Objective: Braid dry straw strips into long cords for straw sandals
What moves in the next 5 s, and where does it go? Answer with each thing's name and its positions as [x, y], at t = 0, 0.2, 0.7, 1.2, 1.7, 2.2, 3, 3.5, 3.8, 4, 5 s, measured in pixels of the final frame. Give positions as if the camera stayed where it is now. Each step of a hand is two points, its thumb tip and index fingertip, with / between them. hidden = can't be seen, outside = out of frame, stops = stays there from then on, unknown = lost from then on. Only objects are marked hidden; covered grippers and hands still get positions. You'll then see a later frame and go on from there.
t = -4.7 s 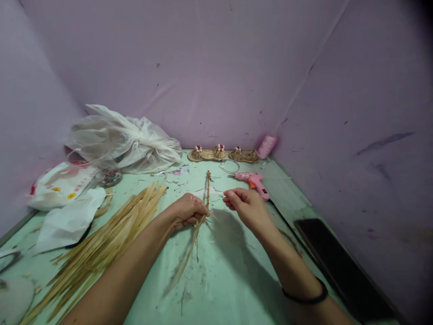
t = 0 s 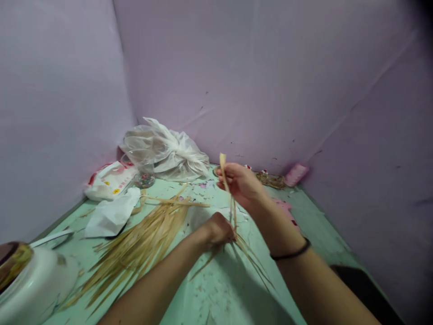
braided straw cord: [235, 217] [237, 216] [239, 216] [240, 216] [239, 217] [239, 216] [240, 219] [241, 219] [243, 220] [243, 219] [247, 221]
dry straw strip: [231, 200] [278, 254] [251, 259] [253, 259] hidden hidden hidden hidden hidden hidden hidden
left hand: [239, 235]/[238, 238] [236, 238]/[234, 238] [241, 234]/[231, 236] [241, 234]/[233, 237] [237, 238]/[235, 241] [236, 237]/[232, 240] [237, 238]/[232, 244] unknown
right hand: [222, 173]/[221, 170] [253, 215]/[248, 211] [253, 240]/[242, 239] [241, 231]/[242, 236] [242, 238]/[240, 241] [240, 233]/[245, 235] [240, 237]/[245, 236] [242, 238]/[246, 236] [244, 238]/[246, 239] [244, 238]/[246, 238] [249, 240]/[249, 240]

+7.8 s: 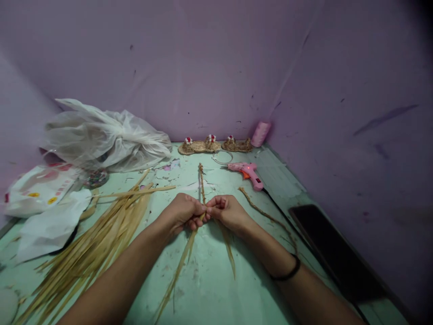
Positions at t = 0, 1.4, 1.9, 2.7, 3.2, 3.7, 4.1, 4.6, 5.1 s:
left hand: [209, 210]/[208, 217] [204, 216]/[200, 219] [199, 221]/[197, 226] [199, 210]/[201, 212] [201, 218]/[198, 222] [200, 220]/[202, 221] [202, 218]/[199, 219] [200, 218]/[196, 222] [153, 196]/[152, 200]
right hand: [204, 211]/[207, 210] [218, 198]/[214, 200] [206, 214]/[208, 213] [206, 216]/[206, 215] [208, 217]/[206, 219] [202, 233]/[199, 233] [206, 208]/[204, 212] [202, 212]/[203, 217] [199, 215]/[203, 217]

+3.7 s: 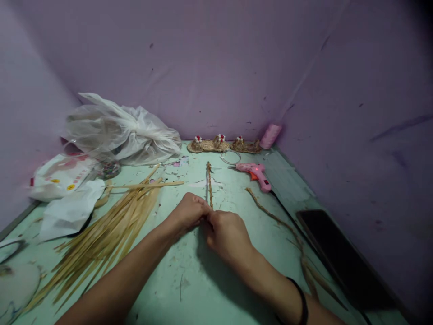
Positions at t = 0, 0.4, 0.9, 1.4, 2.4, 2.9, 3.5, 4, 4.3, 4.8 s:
dry straw strip: [148, 185] [148, 185] [148, 185] [148, 185] [143, 187] [165, 250] [171, 249] [190, 262] [168, 259] [233, 263]
left hand: [208, 215]/[211, 216] [211, 213]/[207, 214] [208, 213]/[204, 217] [165, 188]/[163, 193] [171, 186]/[172, 187] [197, 215]/[196, 220] [202, 214]/[203, 216] [207, 213]/[203, 217] [206, 214]/[205, 217] [213, 214]/[206, 213]
right hand: [209, 228]/[206, 228] [214, 203]/[212, 208] [210, 208]/[211, 213] [208, 210]/[211, 212] [206, 210]/[210, 214] [206, 209]/[211, 214] [207, 209]/[210, 213] [208, 210]/[210, 212] stops

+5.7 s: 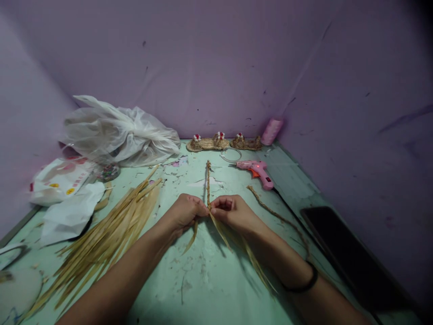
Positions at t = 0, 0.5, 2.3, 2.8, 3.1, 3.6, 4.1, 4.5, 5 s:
left hand: [209, 212]/[208, 214] [208, 215]/[206, 215] [207, 222]/[206, 224] [208, 216]/[202, 221] [206, 219]/[201, 223] [205, 222]/[205, 223] [205, 222]/[203, 225] [199, 224]/[196, 232] [213, 235]/[210, 241]
right hand: [211, 213]/[211, 213] [211, 221]/[210, 226] [203, 212]/[206, 214] [207, 213]/[205, 217] [213, 216]/[211, 222] [206, 239]/[202, 234] [205, 217]/[205, 222] stops

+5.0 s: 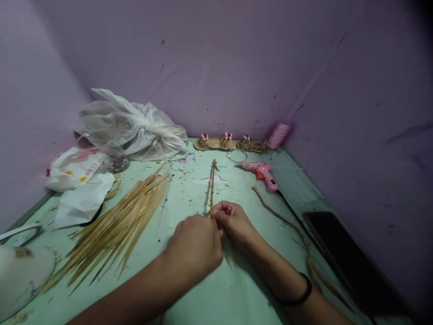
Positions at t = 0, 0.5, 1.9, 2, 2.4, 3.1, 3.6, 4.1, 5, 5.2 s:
left hand: [218, 229]/[216, 235] [213, 216]/[207, 221] [210, 221]/[208, 224] [208, 221]/[207, 224] [210, 231]/[209, 234] [214, 220]/[211, 224] [209, 224]/[205, 225] [210, 221]/[209, 223] [158, 183]/[159, 183] [156, 184]/[155, 186]
right hand: [211, 213]/[214, 215] [213, 213]/[214, 218] [212, 217]/[215, 221] [212, 218]/[216, 222] [212, 218]/[213, 219] [210, 219]/[212, 218] [217, 224]/[216, 230] [217, 213]/[216, 217] [205, 219]/[210, 223] [204, 218]/[209, 224]

